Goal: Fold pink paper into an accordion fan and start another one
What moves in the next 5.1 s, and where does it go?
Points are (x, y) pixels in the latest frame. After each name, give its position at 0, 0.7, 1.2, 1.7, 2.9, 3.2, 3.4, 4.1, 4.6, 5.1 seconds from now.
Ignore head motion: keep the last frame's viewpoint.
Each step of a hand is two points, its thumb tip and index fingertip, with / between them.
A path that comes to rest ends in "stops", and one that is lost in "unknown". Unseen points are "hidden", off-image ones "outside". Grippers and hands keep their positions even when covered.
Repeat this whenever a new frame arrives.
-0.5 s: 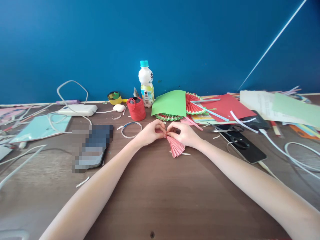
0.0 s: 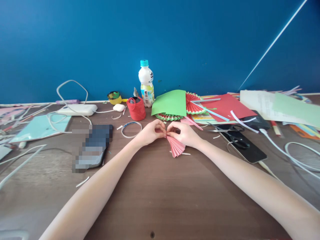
left hand: (166, 136)/(164, 129) (166, 136)/(164, 129) (166, 136)/(163, 128) (164, 135)/(163, 128) (163, 134)/(161, 129) (162, 134)/(163, 130) (163, 136)/(164, 134) (165, 134)/(166, 137) stops

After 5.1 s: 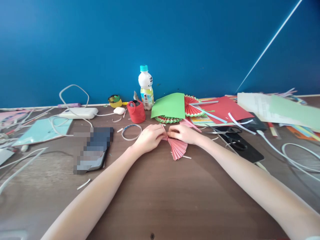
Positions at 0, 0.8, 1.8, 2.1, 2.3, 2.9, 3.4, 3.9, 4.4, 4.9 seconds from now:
pink accordion paper fan with green edges: (170, 141) (168, 127) (167, 125) (167, 124) (167, 124) (170, 121) (166, 124) (163, 130) (169, 124) (165, 125)
left hand: (163, 135)/(166, 138) (153, 121)/(157, 120) (169, 127)/(170, 124) (169, 126)/(170, 124) (169, 125)/(170, 124) (157, 120)/(150, 116) (164, 127)/(163, 130) (154, 124)/(154, 127) (165, 124)/(166, 126) (167, 124)/(170, 127)
right hand: (168, 135)/(171, 138) (178, 130)/(178, 130) (169, 128)/(171, 124) (169, 129)/(172, 124) (170, 129)/(171, 124) (171, 122)/(172, 120) (167, 125)/(169, 123) (164, 130)/(166, 127) (169, 123)/(167, 120) (167, 126)/(165, 123)

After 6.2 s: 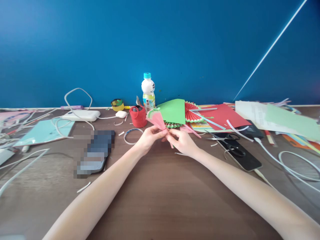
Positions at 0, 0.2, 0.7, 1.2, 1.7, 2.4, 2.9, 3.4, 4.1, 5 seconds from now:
pink accordion paper fan with green edges: (163, 127) (162, 126) (162, 127) (160, 125) (160, 128) (160, 130) (159, 130) (158, 131) (161, 131) (165, 139)
left hand: (167, 132)/(168, 132) (166, 130)/(166, 131) (165, 127)/(164, 128) (159, 123)/(162, 122) (162, 126)/(163, 127) (162, 127)/(163, 129) (160, 132)/(163, 132) (158, 133)/(163, 133) (163, 131)/(164, 133) (161, 136)/(160, 136)
right hand: (165, 135)/(164, 141) (165, 134)/(163, 141) (164, 135)/(162, 140) (170, 136)/(166, 131) (171, 135)/(166, 133) (172, 135)/(167, 128) (171, 133)/(172, 122) (167, 138)/(164, 126) (166, 136)/(170, 126) (172, 124)/(170, 120)

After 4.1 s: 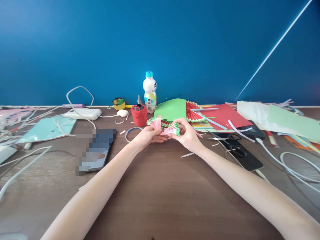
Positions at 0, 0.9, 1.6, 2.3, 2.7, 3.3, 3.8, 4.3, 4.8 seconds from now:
pink accordion paper fan with green edges: (162, 130) (166, 138) (170, 136) (165, 132) (167, 135) (170, 143) stops
thin roll of double-sided tape: (134, 135) (134, 135) (134, 135) (134, 135) (136, 134) (148, 134) (159, 129) (160, 127) (158, 123)
left hand: (164, 130)/(166, 132) (163, 135)/(162, 135) (170, 133)/(170, 134) (164, 127)/(165, 131) (140, 121)/(141, 124) (147, 140)/(146, 140) (161, 135)/(164, 128) (166, 131)/(167, 124) (164, 130)/(165, 123)
right hand: (168, 135)/(171, 125) (173, 123)/(171, 119) (173, 123)/(173, 122) (168, 138)/(162, 133) (169, 139)/(164, 140) (176, 133)/(165, 136) (171, 129)/(160, 122) (171, 130)/(160, 120) (174, 128)/(165, 124)

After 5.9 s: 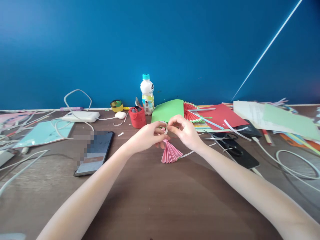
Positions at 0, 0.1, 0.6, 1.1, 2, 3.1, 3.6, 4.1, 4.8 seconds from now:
pink accordion paper fan with green edges: (167, 145) (167, 145) (167, 145) (167, 145) (167, 145) (165, 140) (163, 133) (155, 136) (159, 137)
thin roll of double-sided tape: (161, 132) (161, 131) (161, 135) (157, 133) (154, 131) (132, 141) stops
strip of white double-sided tape: hidden hidden (166, 128) (164, 126) (161, 123) (164, 124) (169, 113) (173, 123) (165, 132)
left hand: (169, 135)/(170, 130) (167, 134)/(169, 128) (163, 131)/(164, 140) (154, 131)/(158, 138) (153, 124)/(145, 130) (146, 139)/(142, 139) (164, 127)/(166, 129) (162, 131)/(162, 132) (166, 128)/(166, 130)
right hand: (167, 126)/(169, 128) (168, 126)/(170, 128) (170, 124)/(174, 120) (175, 120)/(178, 115) (171, 128)/(175, 123) (169, 142)/(160, 125) (163, 133)/(172, 111) (184, 111)/(185, 106) (174, 124)/(173, 115)

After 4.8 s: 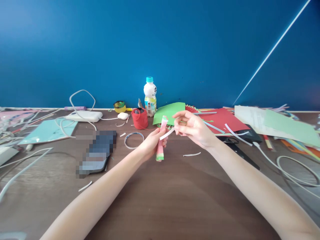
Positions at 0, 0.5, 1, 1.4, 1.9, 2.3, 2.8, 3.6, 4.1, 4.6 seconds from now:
pink accordion paper fan with green edges: (162, 139) (170, 139) (180, 142) (175, 149) (170, 146) (168, 135) (154, 137) (157, 137) (173, 145) (176, 145)
strip of white double-sided tape: (167, 133) (195, 146) (205, 144) (199, 147) (186, 138) (187, 136) (179, 136) (181, 139) (175, 137) (177, 135)
left hand: (168, 129)/(168, 131) (174, 131)/(176, 138) (133, 118)/(130, 119) (175, 129)/(176, 129) (168, 123)/(169, 126) (161, 120)/(157, 122) (158, 121)/(157, 119) (161, 118)/(163, 121) (173, 124)/(172, 127) (174, 124)/(173, 129)
right hand: (177, 126)/(175, 117) (175, 123)/(177, 124) (180, 127)/(181, 126) (173, 133)/(173, 130) (178, 124)/(175, 120) (182, 133)/(175, 117) (178, 139)/(172, 112) (174, 128)/(173, 118) (171, 128)/(181, 126) (174, 125)/(182, 126)

